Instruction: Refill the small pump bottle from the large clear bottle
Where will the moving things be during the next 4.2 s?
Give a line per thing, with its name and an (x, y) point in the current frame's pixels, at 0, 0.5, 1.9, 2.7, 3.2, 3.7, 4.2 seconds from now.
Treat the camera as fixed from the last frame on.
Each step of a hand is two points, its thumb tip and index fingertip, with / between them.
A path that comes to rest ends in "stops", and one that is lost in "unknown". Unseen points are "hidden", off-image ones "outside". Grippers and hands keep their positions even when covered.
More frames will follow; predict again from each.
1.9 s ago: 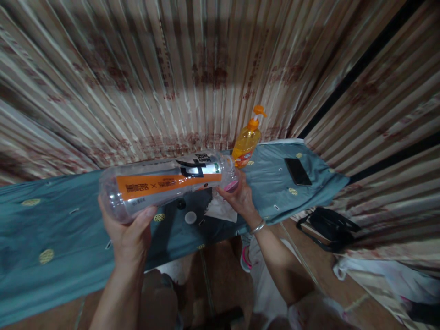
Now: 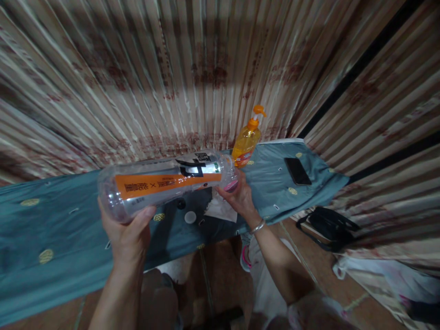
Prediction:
large clear bottle with orange label: (164, 183) (164, 183) (158, 178) (158, 175) (157, 173) stops
left hand: (159, 203)/(125, 178) (160, 203)/(120, 178) (160, 198)/(143, 185) (163, 194)/(140, 164) (162, 193)/(118, 147) (161, 192)/(119, 146) (163, 190)/(127, 150)

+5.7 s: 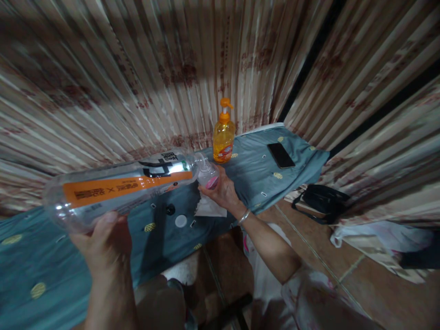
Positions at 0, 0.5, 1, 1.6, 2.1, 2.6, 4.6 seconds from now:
left hand: (126, 210)/(105, 197) (127, 208)/(103, 190) (125, 209)/(89, 179) (123, 209)/(83, 178) (126, 207)/(74, 175) (127, 207)/(73, 173) (122, 205)/(67, 170)

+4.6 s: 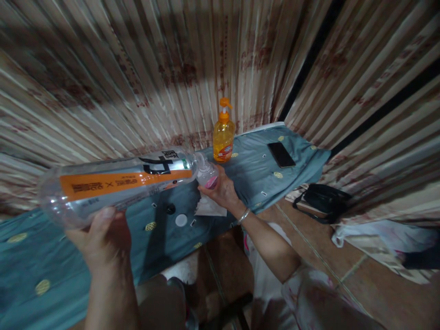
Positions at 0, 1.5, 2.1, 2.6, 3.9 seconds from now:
left hand: (122, 204)/(69, 169) (121, 204)/(56, 166) (123, 201)/(47, 157) stops

